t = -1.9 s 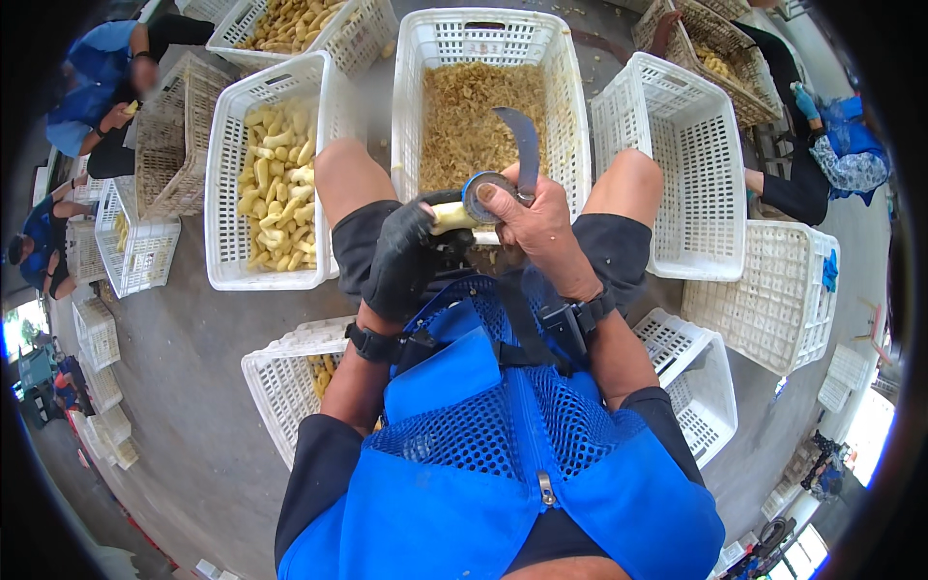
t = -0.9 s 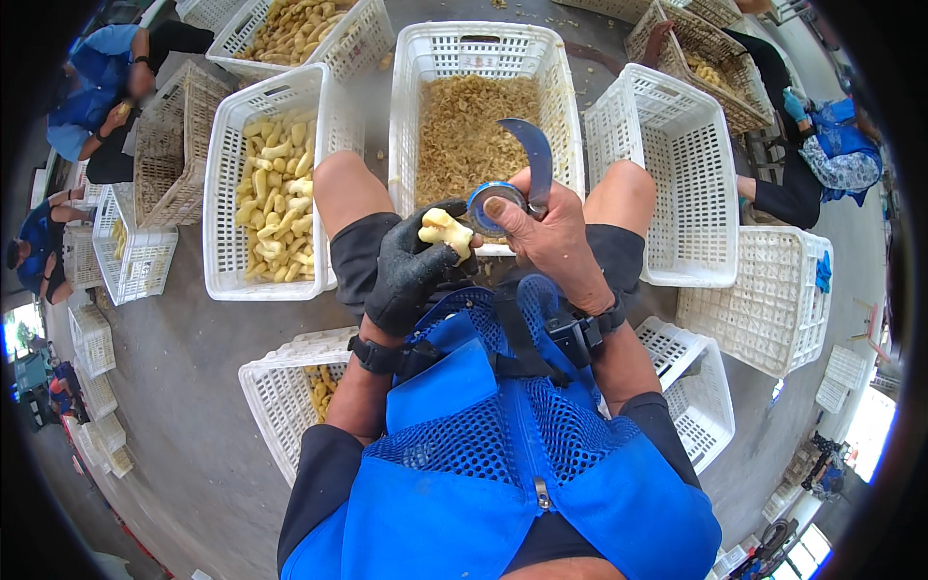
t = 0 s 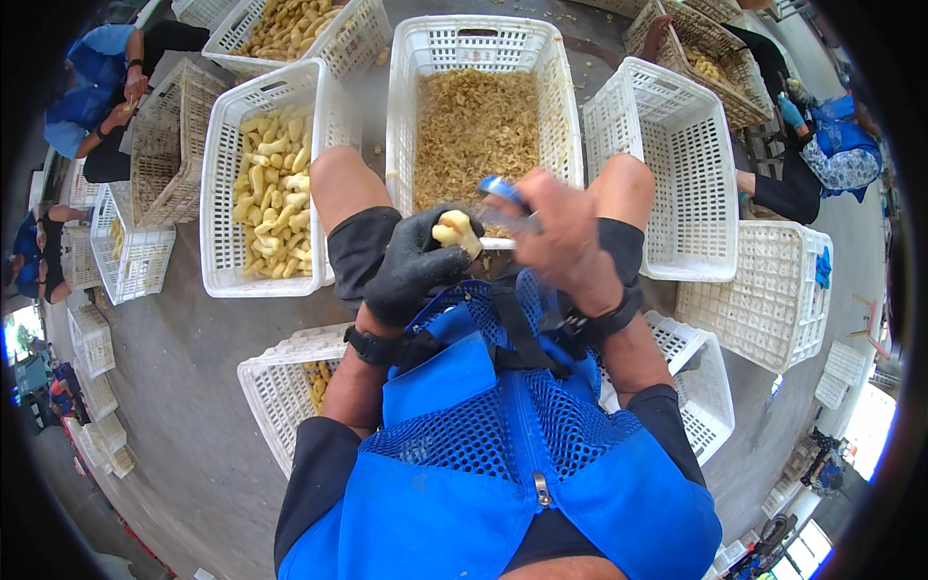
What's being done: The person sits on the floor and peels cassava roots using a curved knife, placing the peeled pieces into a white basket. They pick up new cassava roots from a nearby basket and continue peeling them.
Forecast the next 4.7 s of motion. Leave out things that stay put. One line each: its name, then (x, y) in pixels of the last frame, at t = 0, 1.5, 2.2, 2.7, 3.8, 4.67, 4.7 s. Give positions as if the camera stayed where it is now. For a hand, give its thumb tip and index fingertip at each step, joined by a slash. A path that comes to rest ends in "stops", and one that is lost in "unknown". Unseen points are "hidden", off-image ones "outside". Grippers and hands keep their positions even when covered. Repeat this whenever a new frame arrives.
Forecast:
curved knife: (510, 220) (564, 179) (557, 178) (535, 188) (569, 133) (516, 199) (506, 206)
round blue-rimmed metal peeler: (503, 194) (519, 219) (516, 219) (511, 221) (539, 168) (499, 182) (502, 183)
knobby pale yellow root: (457, 232) (457, 246) (440, 233) (443, 241) (405, 214) (444, 233) (443, 233)
left hand: (469, 254)/(478, 230) (473, 269)/(476, 234) (457, 256)/(461, 226) (461, 262)/(464, 219) (417, 227)/(425, 209) (459, 252)/(458, 212) (459, 252)/(458, 212)
right hand: (491, 203)/(513, 195) (511, 217)/(515, 210) (508, 217)/(510, 209) (502, 221)/(514, 205) (531, 161)/(541, 160) (520, 241)/(525, 236) (517, 251)/(522, 243)

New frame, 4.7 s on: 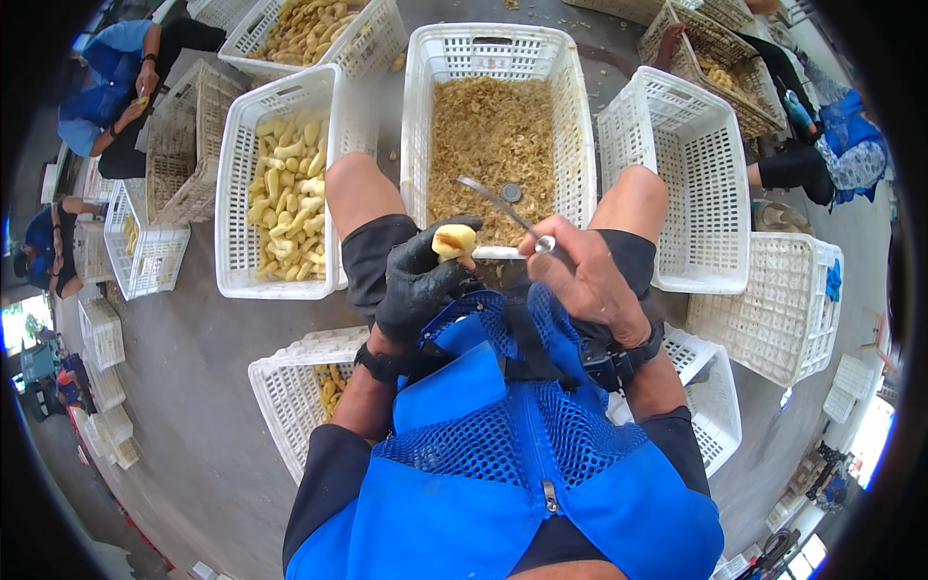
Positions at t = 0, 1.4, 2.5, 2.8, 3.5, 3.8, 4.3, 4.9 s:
curved knife: (516, 216) (468, 242) (474, 235) (550, 185) (477, 230) (478, 230) (505, 220) (507, 204)
knobby pale yellow root: (454, 242) (448, 228) (448, 229) (460, 237) (484, 271) (481, 275) (489, 284) (489, 271)
left hand: (469, 261)/(469, 221) (454, 246)/(469, 237) (456, 245)/(452, 227) (467, 256)/(473, 236) (481, 269)/(483, 288) (478, 279)/(486, 287) (468, 290)/(491, 279) (488, 272)/(500, 275)
right hand: (526, 262)/(532, 253) (482, 275)/(500, 263) (490, 275)/(494, 294) (514, 252)/(520, 244) (485, 283)/(490, 261) (484, 277)/(490, 267) (501, 268)/(505, 261) (500, 251)/(493, 246)

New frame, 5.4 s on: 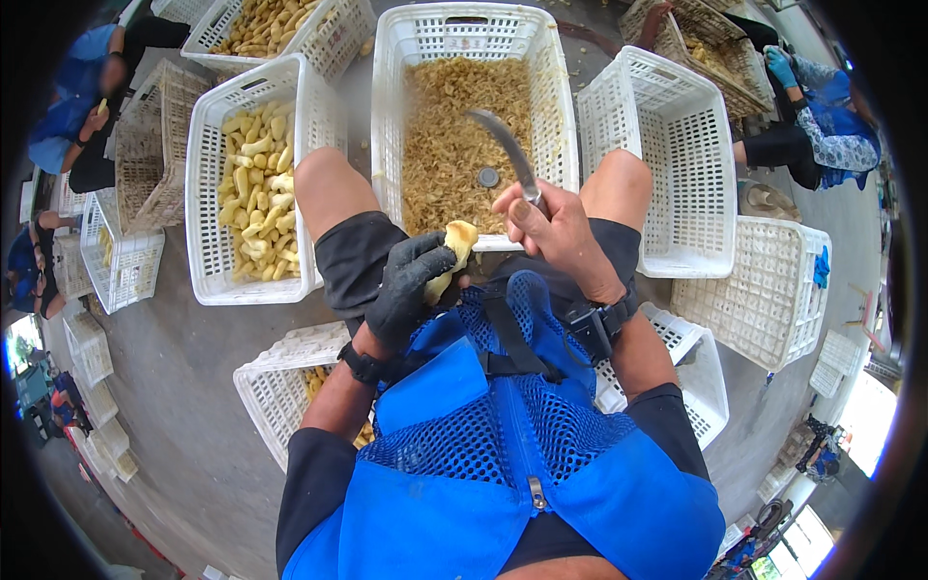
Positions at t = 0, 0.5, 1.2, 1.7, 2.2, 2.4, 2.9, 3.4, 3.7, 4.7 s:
curved knife: (518, 159) (499, 186) (472, 142) (468, 182) (473, 185) (477, 185) (500, 104) (487, 144) (487, 145) (600, 125)
round blue-rimmed metal peeler: (487, 177) (487, 177) (487, 177) hidden hidden hidden (466, 152) (462, 192) (474, 196) (566, 149)
knobby pale yellow root: (454, 251) (448, 243) (389, 239) (374, 241) (369, 222) (375, 223) (416, 198) (446, 202) (449, 197) (442, 231)
left hand: (452, 249)/(470, 258) (439, 246)/(459, 248) (391, 244)/(406, 240) (379, 257)/(378, 249) (380, 240)/(377, 229) (379, 231)/(385, 224) (418, 211)/(423, 204) (450, 208)/(450, 198) (452, 202)/(456, 194) (441, 239)/(449, 263)
right hand: (507, 206)/(501, 210) (494, 235)/(505, 230) (480, 162)/(490, 163) (482, 194)/(485, 184) (490, 202)/(492, 194) (491, 198)/(495, 199) (476, 134)/(477, 137) (465, 185)/(461, 185) (470, 186)/(474, 187) (566, 144)/(563, 140)

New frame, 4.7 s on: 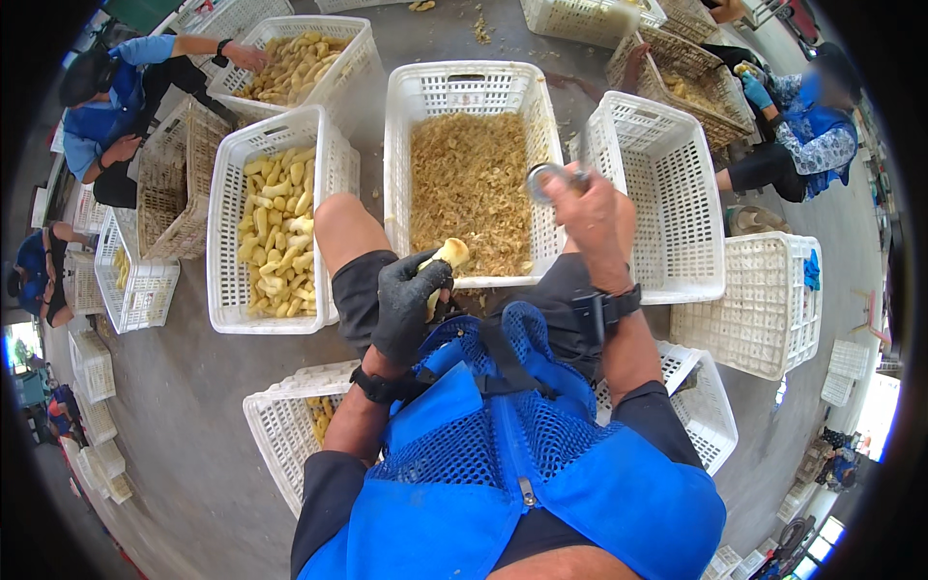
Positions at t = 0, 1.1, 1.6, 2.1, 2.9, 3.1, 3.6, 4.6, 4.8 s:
curved knife: (576, 162) (474, 194) (583, 134) (560, 156) (477, 193) (498, 188) (582, 156) (518, 199) (502, 200)
round blue-rimmed metal peeler: (547, 184) (467, 248) (557, 172) (540, 193) (477, 243) (476, 242) (543, 197) (487, 259) (475, 262)
knobby pale yellow root: (445, 260) (446, 277) (430, 281) (434, 286) (433, 285) (427, 287) (376, 293) (441, 254) (432, 255)
left hand: (444, 266)/(452, 287) (447, 282)/(454, 270) (430, 288)/(441, 288) (433, 290)/(441, 280) (430, 296)/(438, 285) (425, 294)/(437, 290) (370, 293)/(379, 287) (428, 254)/(420, 213) (424, 257)/(409, 210)
right hand: (547, 182)/(546, 179) (461, 247)/(477, 244) (551, 175)/(556, 177) (533, 187)/(540, 191) (470, 242)/(486, 240) (473, 242)/(485, 244) (538, 193)/(538, 202) (484, 243)/(493, 248) (477, 247)/(484, 257)

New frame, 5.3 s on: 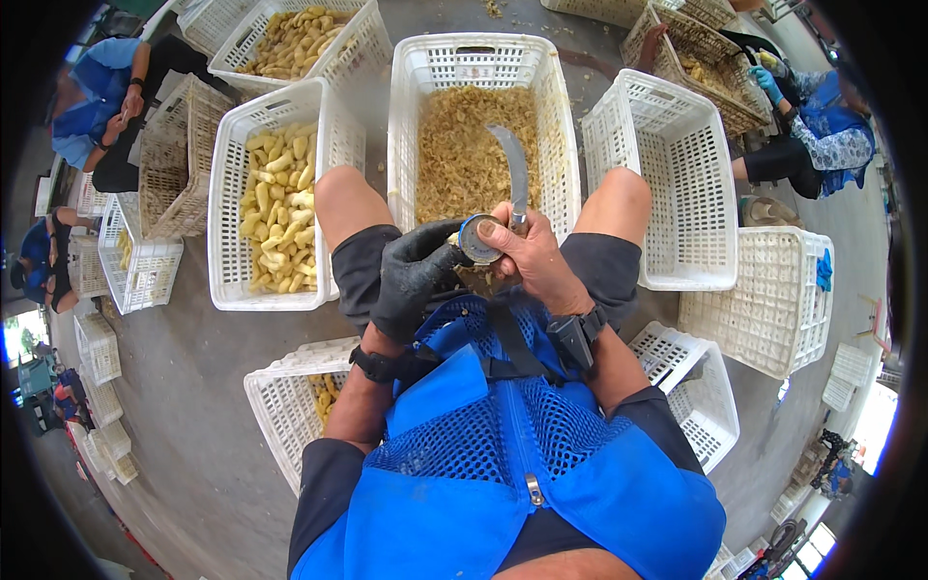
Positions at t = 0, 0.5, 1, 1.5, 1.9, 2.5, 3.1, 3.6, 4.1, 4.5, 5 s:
curved knife: (518, 177) (556, 160) (485, 178) (520, 162) (545, 151) (470, 190) (550, 160) (463, 206) (483, 196) (582, 160) (434, 274)
round blue-rimmed metal peeler: (483, 238) (511, 218) (466, 242) (486, 224) (508, 208) (454, 251) (522, 212) (456, 266) (461, 260) (552, 205) (458, 266)
knobby pale yellow root: (454, 241) (458, 250) (445, 268) (443, 269) (435, 272) (434, 277) (417, 271) (428, 279) (428, 277) (408, 274) (432, 256)
left hand: (460, 246)/(464, 227) (454, 256)/(464, 263) (451, 274)/(457, 266) (440, 278)/(445, 265) (429, 280)/(435, 266) (435, 283)/(441, 267) (418, 279)/(425, 263) (434, 285)/(442, 267) (427, 292)/(438, 269) (408, 283)/(417, 265) (427, 271)/(435, 260)
right hand: (484, 225)/(489, 236) (510, 211)/(516, 220) (472, 231)/(486, 235) (490, 219)/(493, 219) (503, 208)/(507, 213) (466, 239)/(474, 237) (509, 211)/(519, 218) (454, 261)/(470, 258) (466, 249)/(476, 246) (542, 203)/(547, 207) (470, 279)/(477, 265)

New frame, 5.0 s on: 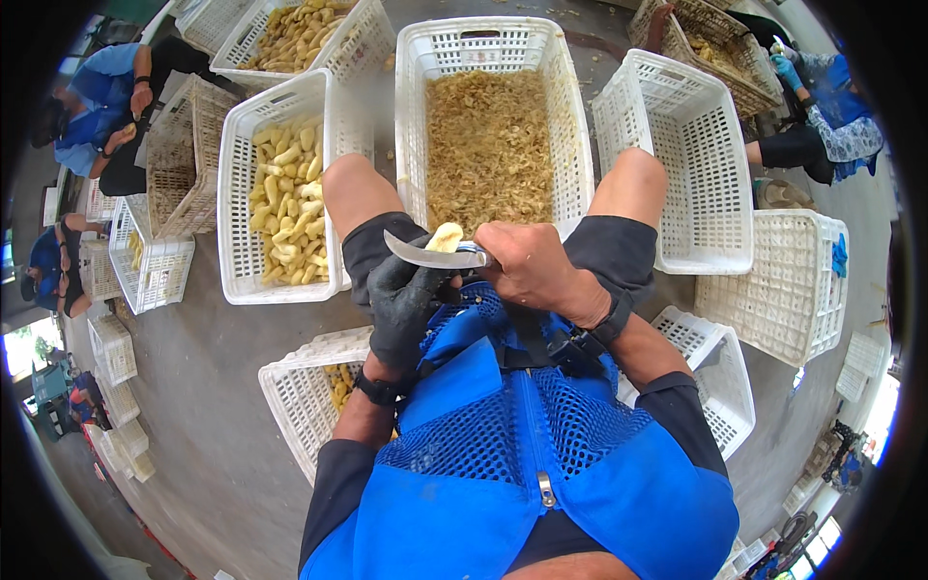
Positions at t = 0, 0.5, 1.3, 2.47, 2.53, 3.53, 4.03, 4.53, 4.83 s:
curved knife: (447, 260) (462, 257) (437, 265) (545, 158) (552, 159) (549, 151) (530, 137) (513, 137) (511, 140)
round blue-rimmed metal peeler: (471, 251) (488, 238) (465, 249) (528, 202) (534, 205) (529, 198) (519, 188) stops
knobby pale yellow root: (444, 241) (449, 245) (433, 244) (423, 247) (420, 249) hidden hidden hidden hidden
left hand: (438, 256)/(447, 244) (438, 262)/(449, 259) (433, 262)/(436, 241) (416, 262)/(437, 238) (410, 263)/(434, 235) (306, 355)/(309, 354) (353, 392)/(354, 393) (390, 375)/(373, 363) (412, 368)/(396, 348)
right hand: (483, 264)/(490, 249) (503, 233)/(508, 229) (474, 261)/(482, 248) (523, 197)/(539, 202) (529, 199)/(542, 204) (525, 189)/(533, 195) (512, 180)/(526, 185) (502, 177)/(516, 179) (500, 181)/(519, 185)

